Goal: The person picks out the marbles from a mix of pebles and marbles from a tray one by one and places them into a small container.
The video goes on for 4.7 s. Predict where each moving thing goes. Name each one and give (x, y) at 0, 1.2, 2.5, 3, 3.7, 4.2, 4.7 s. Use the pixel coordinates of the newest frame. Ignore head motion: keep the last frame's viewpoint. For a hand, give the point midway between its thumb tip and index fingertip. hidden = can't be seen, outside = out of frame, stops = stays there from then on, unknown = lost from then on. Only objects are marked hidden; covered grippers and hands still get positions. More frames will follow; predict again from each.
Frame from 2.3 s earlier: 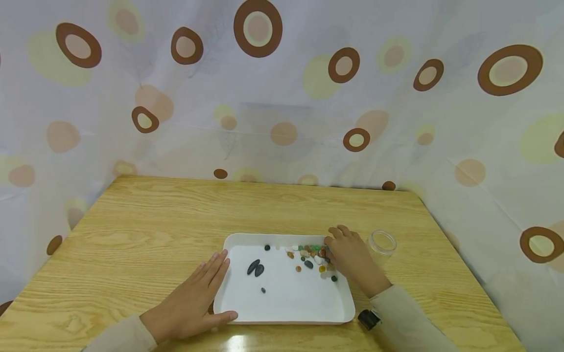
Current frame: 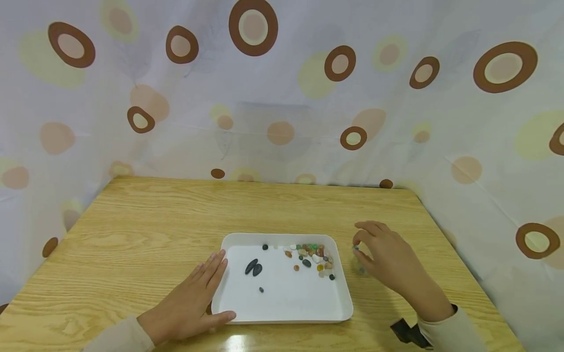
right hand: (359, 248) (384, 241) (348, 231) (319, 233) (311, 243) (312, 248) (313, 248)

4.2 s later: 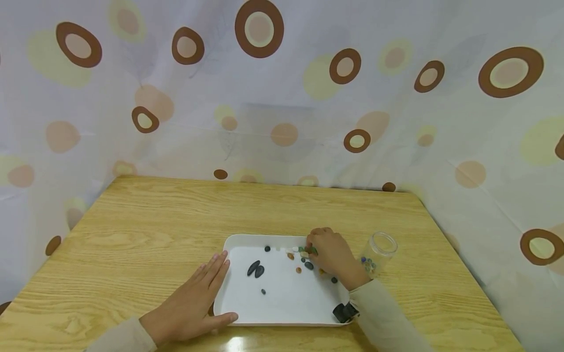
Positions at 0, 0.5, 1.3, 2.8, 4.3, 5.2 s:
brownish glass marble: (308, 248) (310, 249) (313, 246) (374, 236) hidden hidden
right hand: (314, 250) (316, 251) (317, 247) (376, 237) (389, 241) (363, 234)

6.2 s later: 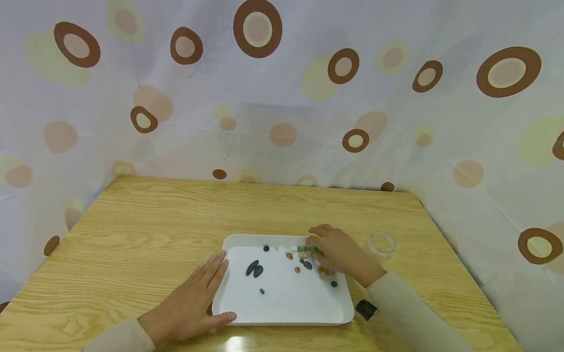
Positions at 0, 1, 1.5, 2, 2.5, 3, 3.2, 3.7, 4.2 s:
green glass marble: (306, 248) (306, 249) (309, 249) (323, 248) (348, 238) (374, 234) (382, 237) (384, 239) hidden
right hand: (315, 247) (313, 252) (317, 253) (329, 250) (353, 239) (378, 236) (384, 237) stops

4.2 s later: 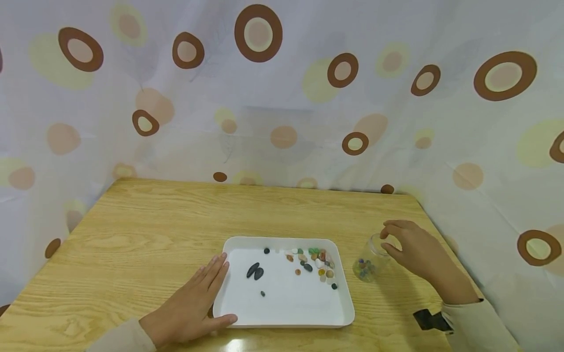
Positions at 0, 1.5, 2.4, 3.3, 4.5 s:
green glass marble: (311, 250) (311, 250) (311, 250) (309, 252) (327, 248)
right hand: (384, 241) (331, 246) (316, 250) (314, 252) (332, 253)

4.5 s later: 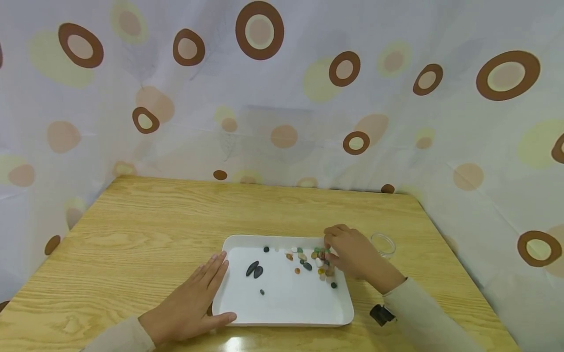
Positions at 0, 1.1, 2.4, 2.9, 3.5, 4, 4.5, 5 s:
green glass marble: (327, 247) (369, 239) hidden hidden hidden hidden hidden hidden
right hand: (332, 252) (372, 239) (386, 239) (385, 239) (369, 234) (344, 241) (325, 248) (323, 250)

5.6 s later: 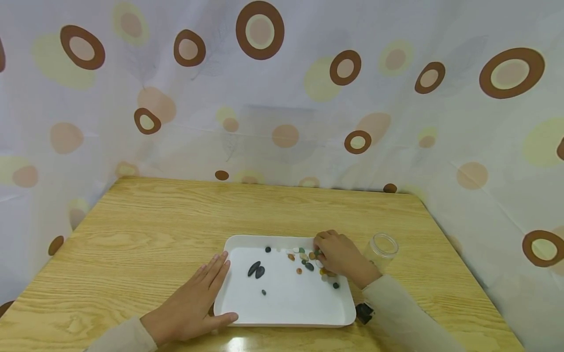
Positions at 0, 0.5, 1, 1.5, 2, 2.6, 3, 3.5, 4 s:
green glass marble: (317, 250) (316, 250) (316, 250) (324, 249) (342, 242) (377, 236) (389, 239) (387, 240) hidden
right hand: (322, 251) (322, 251) (322, 251) (330, 248) (347, 243) (381, 236) (392, 238) (390, 240) (389, 242)

